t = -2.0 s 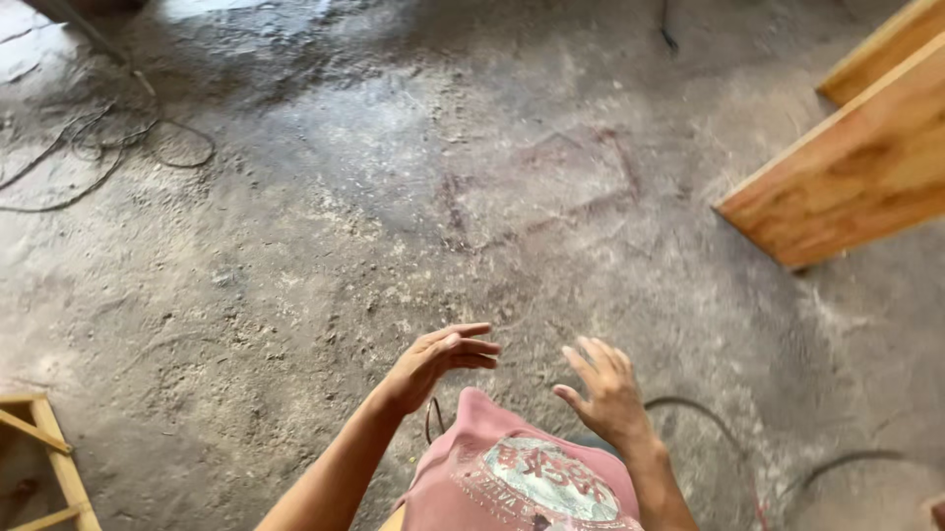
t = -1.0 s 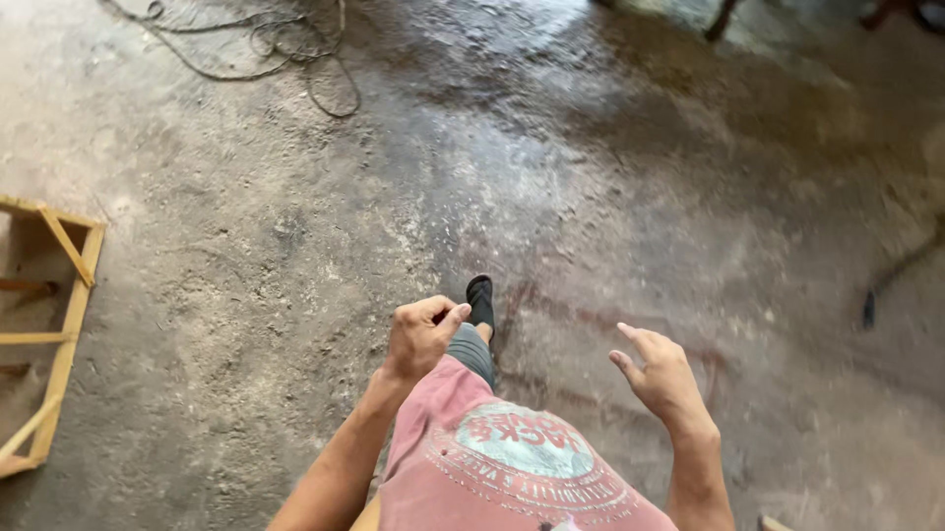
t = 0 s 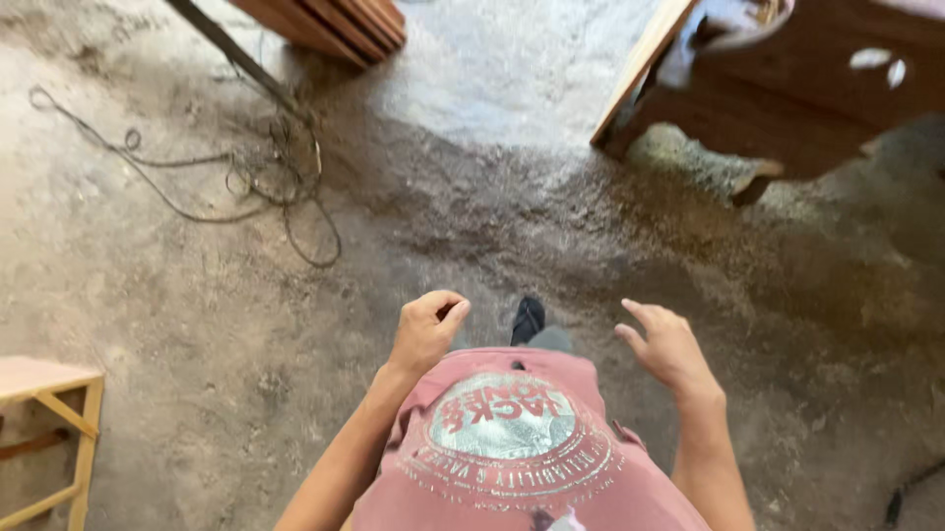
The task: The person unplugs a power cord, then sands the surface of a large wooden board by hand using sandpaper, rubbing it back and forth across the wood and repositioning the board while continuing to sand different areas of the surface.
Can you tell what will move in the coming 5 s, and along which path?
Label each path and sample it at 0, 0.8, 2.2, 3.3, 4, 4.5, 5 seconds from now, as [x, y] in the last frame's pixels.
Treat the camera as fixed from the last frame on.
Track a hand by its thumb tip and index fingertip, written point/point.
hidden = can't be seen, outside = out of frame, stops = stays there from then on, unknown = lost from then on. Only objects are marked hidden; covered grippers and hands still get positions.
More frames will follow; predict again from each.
large wooden board with filler patches: [647, 66] outside outside outside outside outside outside
left hand: [463, 302]/[461, 303] outside outside outside outside outside outside
right hand: [618, 329]/[627, 300] outside outside outside outside outside outside

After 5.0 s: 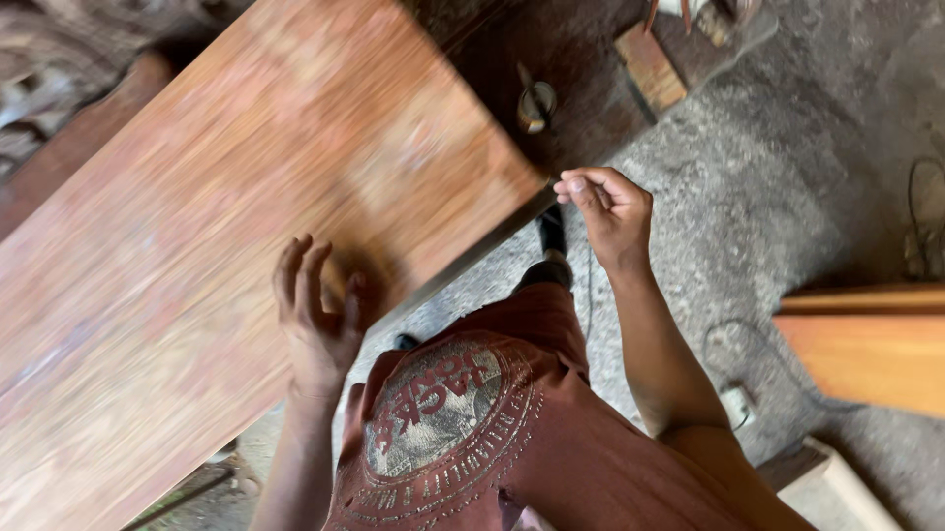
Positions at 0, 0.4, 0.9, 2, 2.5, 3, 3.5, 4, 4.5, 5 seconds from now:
dark sandpaper with green backing: hidden hidden hidden [477, 152] [492, 172] [489, 168] [482, 179] [474, 170] [368, 297] [294, 417]
pink sandpaper piece: hidden hidden hidden [490, 147] hidden hidden hidden [493, 166] [416, 292] [413, 275]
small tin can: [537, 106] [537, 106] [537, 106] [518, 127] [559, 81] [568, 62] [578, 40] [588, 15] stops
metal knife blade: [532, 91] [532, 91] [532, 91] [515, 115] [560, 64] hidden hidden hidden hidden [583, 10]
yellow angle grinder: [494, 167] [494, 167] [494, 167] [494, 167] [494, 167] [494, 167] [487, 176] [576, 104] [569, 113] [569, 113]
left hand: [351, 278]/[323, 247] [413, 130]/[379, 95] [406, 136]/[368, 117] [495, 152]/[481, 144] [496, 182]/[487, 168] [491, 180]/[482, 162] [485, 191]/[475, 172] [484, 184]/[460, 172] [386, 317]/[361, 306] [280, 434]/[236, 423]
right hand: [572, 183]/[567, 176] [600, 39]/[617, 24] unknown

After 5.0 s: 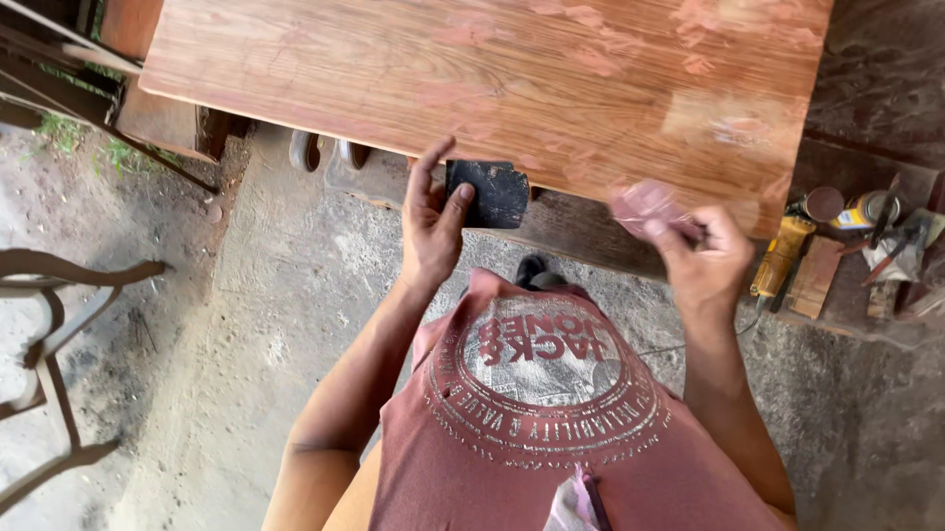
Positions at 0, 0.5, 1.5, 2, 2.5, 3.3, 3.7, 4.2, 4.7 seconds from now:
dark sandpaper with green backing: [489, 193] [414, 37] outside outside outside outside outside stops
pink sandpaper piece: [653, 211] [573, 144] [727, 74] [716, 75] [591, 68] [774, 104] [699, 92] [552, 74] [529, 54]
left hand: [469, 191]/[454, 150] [403, 88]/[425, 50] outside outside outside outside outside outside outside
right hand: [658, 221]/[679, 225] [584, 164]/[594, 142] [680, 67]/[662, 77] [684, 95]/[665, 84] [633, 100]/[615, 86] [743, 113]/[722, 101] [678, 117]/[677, 98] [590, 99]/[579, 89] [556, 66]/[565, 48]

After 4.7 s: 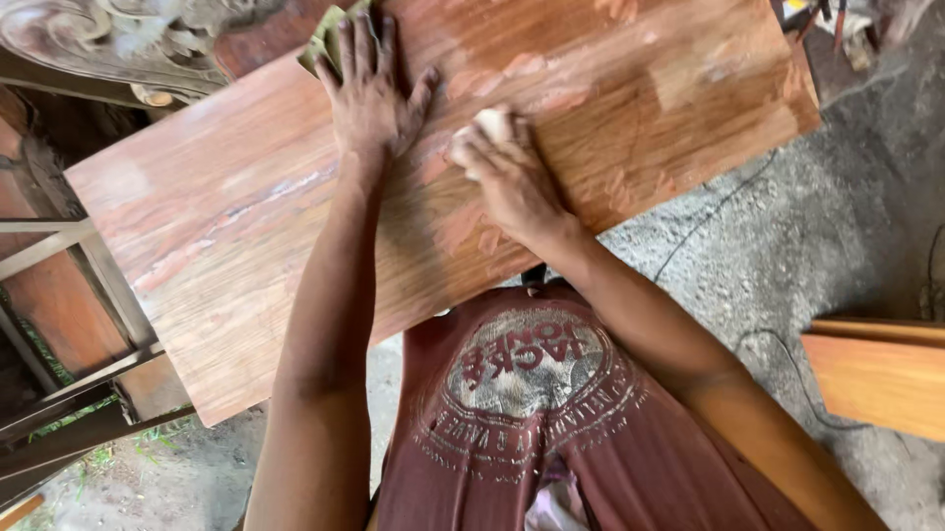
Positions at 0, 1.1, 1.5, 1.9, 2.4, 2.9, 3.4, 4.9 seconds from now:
pink sandpaper piece: [487, 133] [621, 80] [667, 62] [655, 68] [734, 38] [681, 52] [620, 63] [559, 120]
right hand: [521, 126]/[513, 104] [694, 78]/[679, 57] [646, 96]/[640, 66] [635, 102]/[631, 73] [674, 68]/[677, 39] [635, 97]/[651, 62] [648, 69]/[646, 52] [577, 144]/[569, 123]

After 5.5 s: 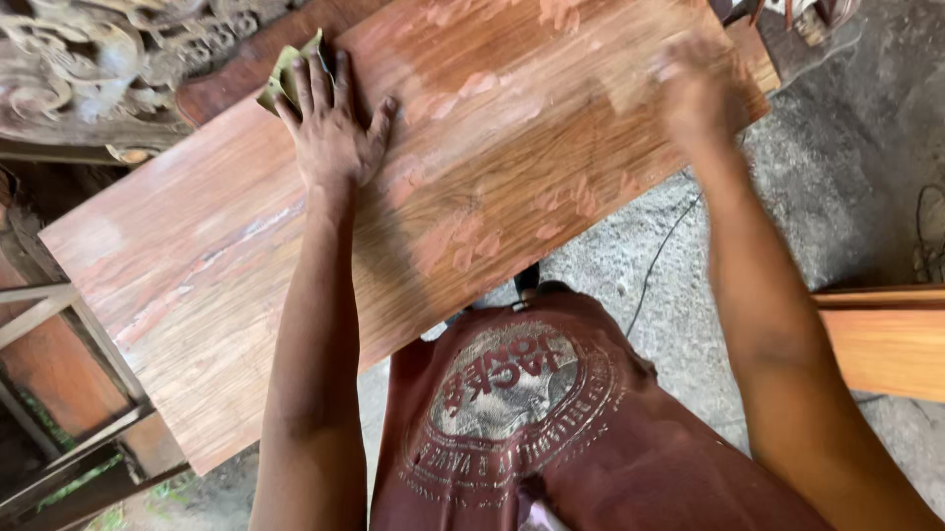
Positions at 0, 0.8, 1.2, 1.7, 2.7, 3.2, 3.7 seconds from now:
pink sandpaper piece: [672, 62] [715, 14] [648, 30] [688, 10] [531, 148] [617, 124] [707, 115]
left hand: [392, 95]/[336, 48] [394, 95]/[336, 48] [392, 97]/[335, 50] [393, 94]/[335, 44] [393, 94]/[329, 41] [391, 95]/[328, 44] [369, 94]/[317, 43]
right hand: [650, 82]/[642, 71] [676, 45]/[666, 45] [646, 34]/[641, 23] [644, 51]/[642, 34] [607, 131]/[589, 127] [624, 141]/[612, 144] [658, 144]/[644, 143]

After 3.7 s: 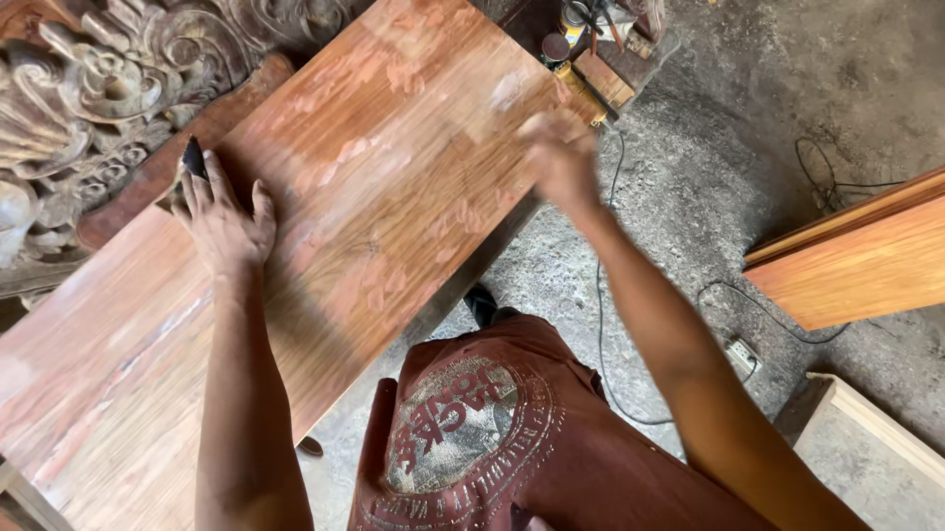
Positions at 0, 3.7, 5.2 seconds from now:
dark sandpaper with green backing: [187, 168] [259, 221] [222, 202]
pink sandpaper piece: [537, 127] [320, 376] [306, 288]
left hand: [260, 183]/[204, 154] [341, 357]/[331, 338] [317, 297]/[289, 285]
right hand: [511, 159]/[501, 161] [276, 247]/[226, 212] [265, 245]/[213, 208]

